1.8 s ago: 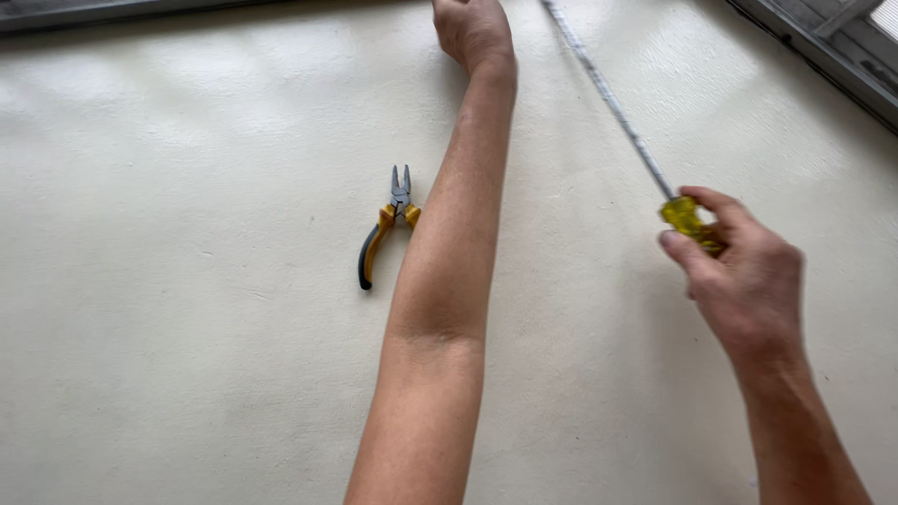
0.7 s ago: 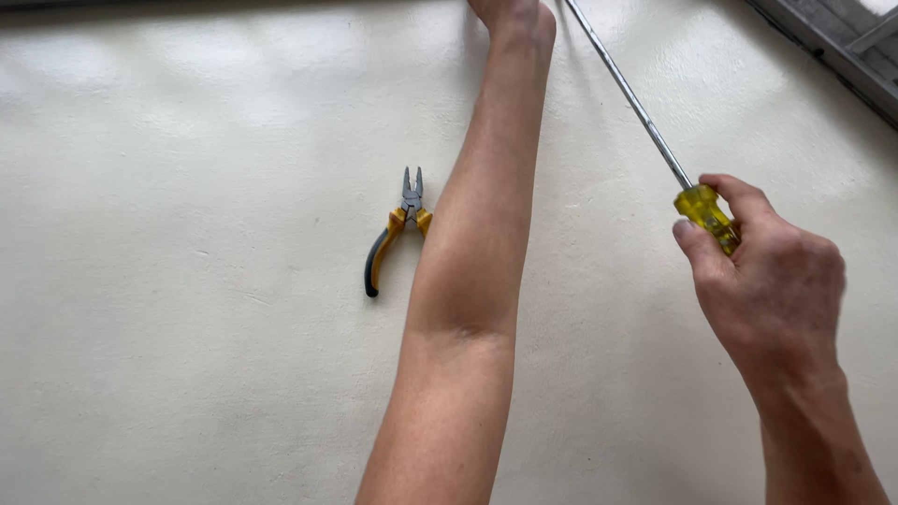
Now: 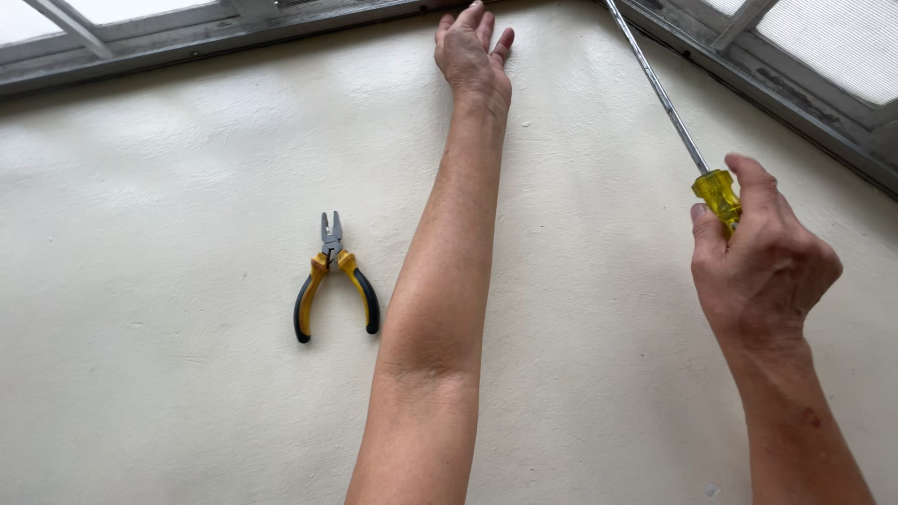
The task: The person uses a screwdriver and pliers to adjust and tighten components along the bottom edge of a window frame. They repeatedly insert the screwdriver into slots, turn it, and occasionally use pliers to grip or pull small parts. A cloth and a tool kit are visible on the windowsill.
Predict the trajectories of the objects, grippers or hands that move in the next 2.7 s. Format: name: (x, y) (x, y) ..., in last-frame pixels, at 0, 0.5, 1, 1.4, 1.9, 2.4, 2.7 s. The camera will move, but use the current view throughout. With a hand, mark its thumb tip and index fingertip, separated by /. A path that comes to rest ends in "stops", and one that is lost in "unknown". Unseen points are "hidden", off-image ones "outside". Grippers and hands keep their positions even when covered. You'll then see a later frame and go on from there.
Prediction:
long screwdriver with yellow handle: (678, 125) (732, 100) (657, 98) (577, 156) (720, 82) (725, 84) (658, 135)
left hand: (478, 11)/(447, 13) (455, 4)/outside (471, 21)/(448, 6) (436, 18)/(410, 5) (433, 26)/(398, 19) (412, 32)/(386, 12) (406, 34)/(396, 14)
right hand: (713, 208)/(739, 177) (772, 169)/(801, 150) (723, 162)/(738, 167) (647, 221)/(658, 212) (756, 148)/(770, 142) (768, 140)/(778, 135) (700, 219)/(722, 198)

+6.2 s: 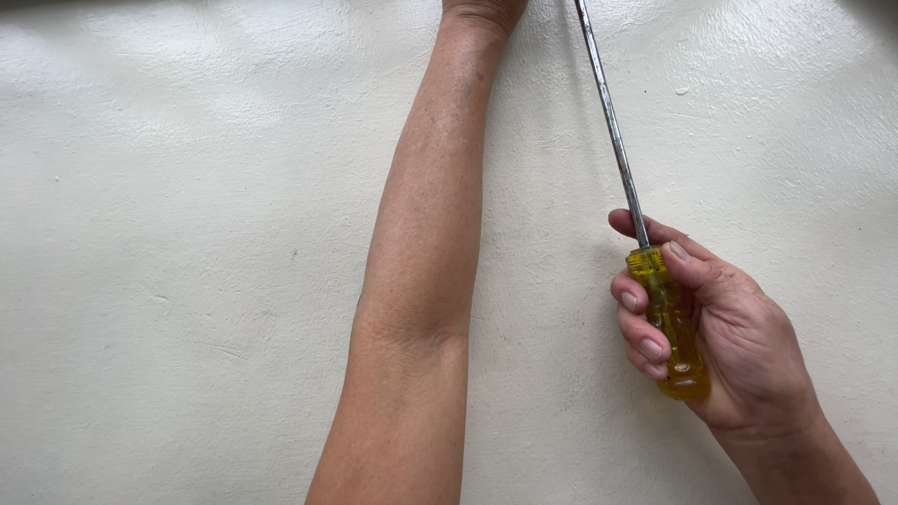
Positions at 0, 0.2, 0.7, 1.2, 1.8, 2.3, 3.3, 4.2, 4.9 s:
long screwdriver with yellow handle: (627, 182) (627, 173) (735, 236) (698, 286) (641, 257) (767, 281) (824, 223) (766, 359) (766, 359)
pliers with yellow and black handles: (418, 257) (418, 257) (418, 257) (418, 257) (418, 257) (418, 257) (418, 257) (469, 238) outside
right hand: (682, 252)/(621, 222) (683, 249)/(622, 219) (679, 244)/(623, 225) (661, 272)/(632, 245) (632, 282)/(631, 248) (699, 269)/(667, 243) (673, 249)/(648, 222) (474, 271)/(509, 275) outside

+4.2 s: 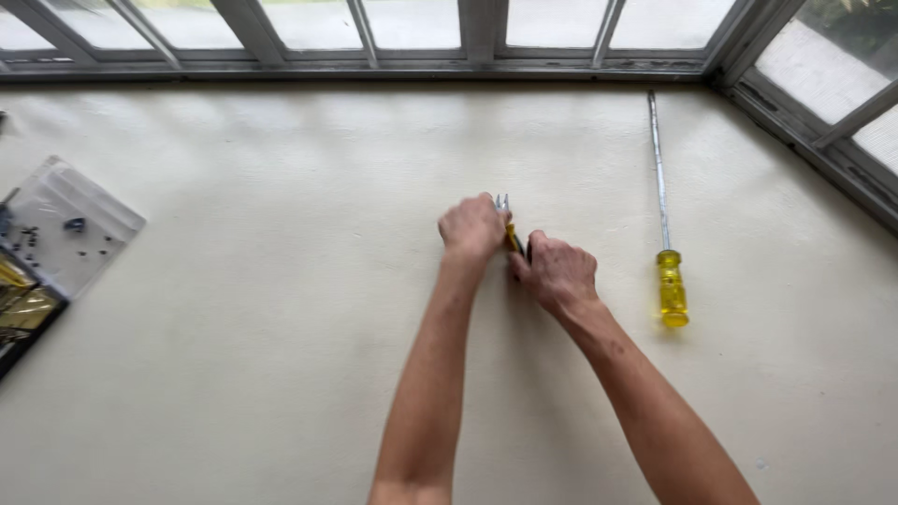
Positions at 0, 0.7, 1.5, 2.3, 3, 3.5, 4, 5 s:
pliers with yellow and black handles: (509, 229) (569, 88) (570, 80) (570, 75) (574, 75) (585, 73) (573, 84) (551, 78)
left hand: (505, 217)/(487, 229) (562, 104)/(559, 101) (555, 92)/(551, 93) (560, 81)/(554, 92) (561, 88)/(560, 105) (546, 56)/(533, 52) (536, 48)/(528, 47) (535, 59)/(538, 65)
right hand: (511, 254)/(535, 262) (599, 87)/(583, 99) (597, 90)/(582, 94) (594, 81)/(584, 89) (596, 73)/(588, 80) (584, 87)/(592, 98) (562, 104)/(585, 112) (582, 70)/(567, 77)

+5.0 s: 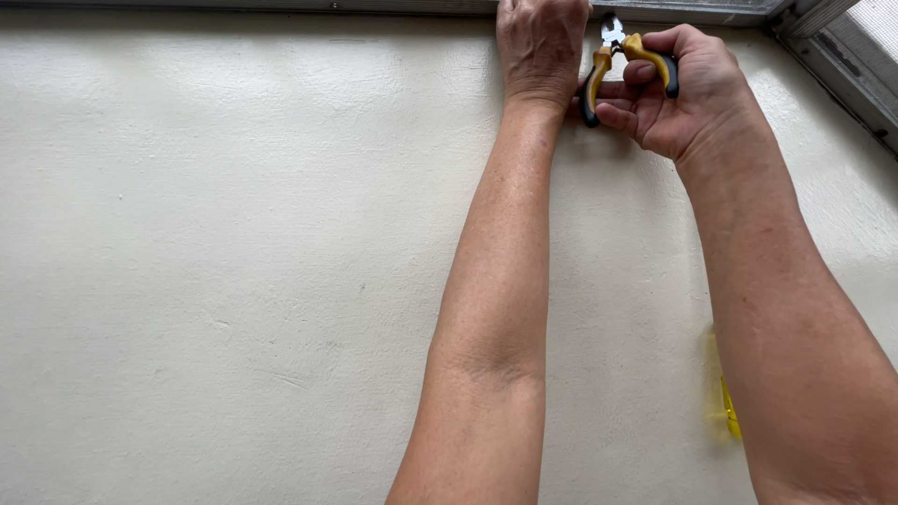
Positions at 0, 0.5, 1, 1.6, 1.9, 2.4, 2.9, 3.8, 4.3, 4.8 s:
pliers with yellow and black handles: (617, 53) (615, 54) (635, 56) (626, 51) (625, 45) (638, 21) (646, 23) (659, 47) (616, 54) (622, 51)
right hand: (657, 38)/(634, 49) (654, 45)/(643, 60) (668, 42)/(648, 61) (666, 47)/(641, 65) (675, 48)/(621, 60) outside/(640, 22) outside/(662, 19) (660, 39)/(654, 74) (657, 31)/(635, 46) (669, 39)/(650, 52)

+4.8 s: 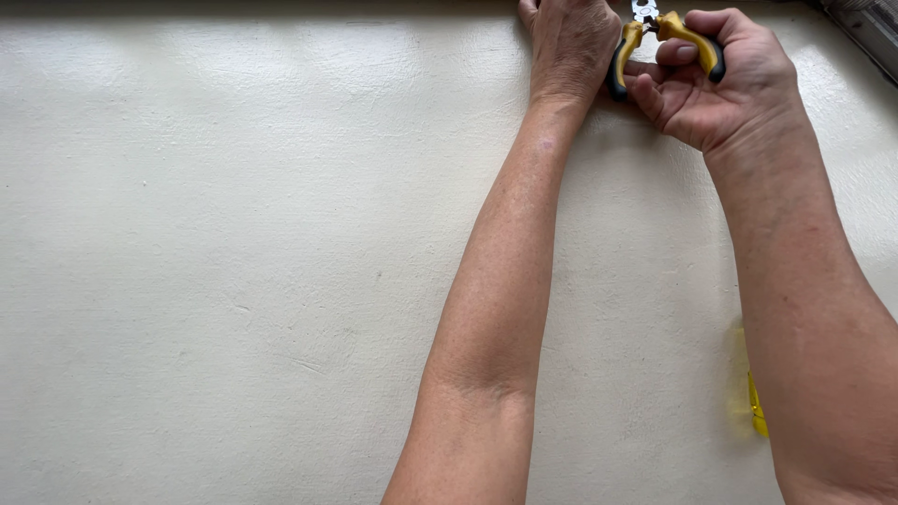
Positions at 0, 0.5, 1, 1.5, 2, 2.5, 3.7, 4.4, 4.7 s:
pliers with yellow and black handles: (651, 29) (649, 24) (673, 34) (645, 32) (656, 32) (641, 29) (648, 26) (644, 33) (647, 26)
left hand: (592, 0)/(599, 13) (569, 7)/(575, 6) outside/(599, 5) outside (581, 14)/(583, 30) outside (593, 24)/(584, 34) outside outside
right hand: (703, 16)/(682, 31) (689, 14)/(672, 21) (706, 15)/(683, 30) (693, 15)/(663, 31) (695, 12)/(683, 18) (685, 26)/(666, 33) (696, 5)/(685, 28) (685, 27)/(670, 34) (689, 23)/(669, 30)

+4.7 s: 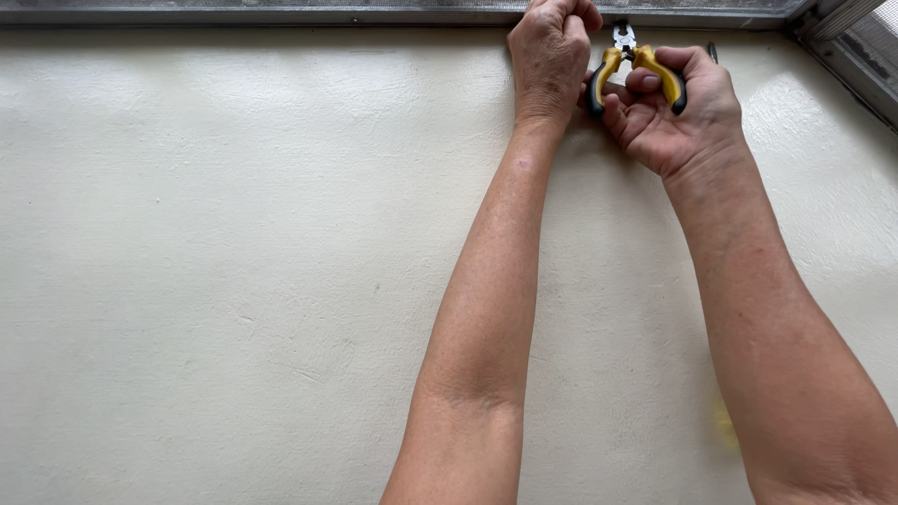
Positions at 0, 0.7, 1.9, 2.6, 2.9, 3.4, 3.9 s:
pliers with yellow and black handles: (627, 59) (626, 61) (624, 59) (622, 51) (631, 59) (665, 76) (704, 94)
left hand: (567, 18)/(594, 27) (566, 24)/(578, 51) (572, 19)/(596, 23) (570, 14)/(595, 14) (570, 17)/(596, 11) (624, 16)/outside (596, 3)/(594, 24)
right hand: (665, 56)/(647, 63) (653, 55)/(658, 67) (658, 59)/(644, 65) (650, 47)/(644, 53) (656, 59)/(652, 76) (692, 76)/(685, 104) (742, 99)/(703, 129)

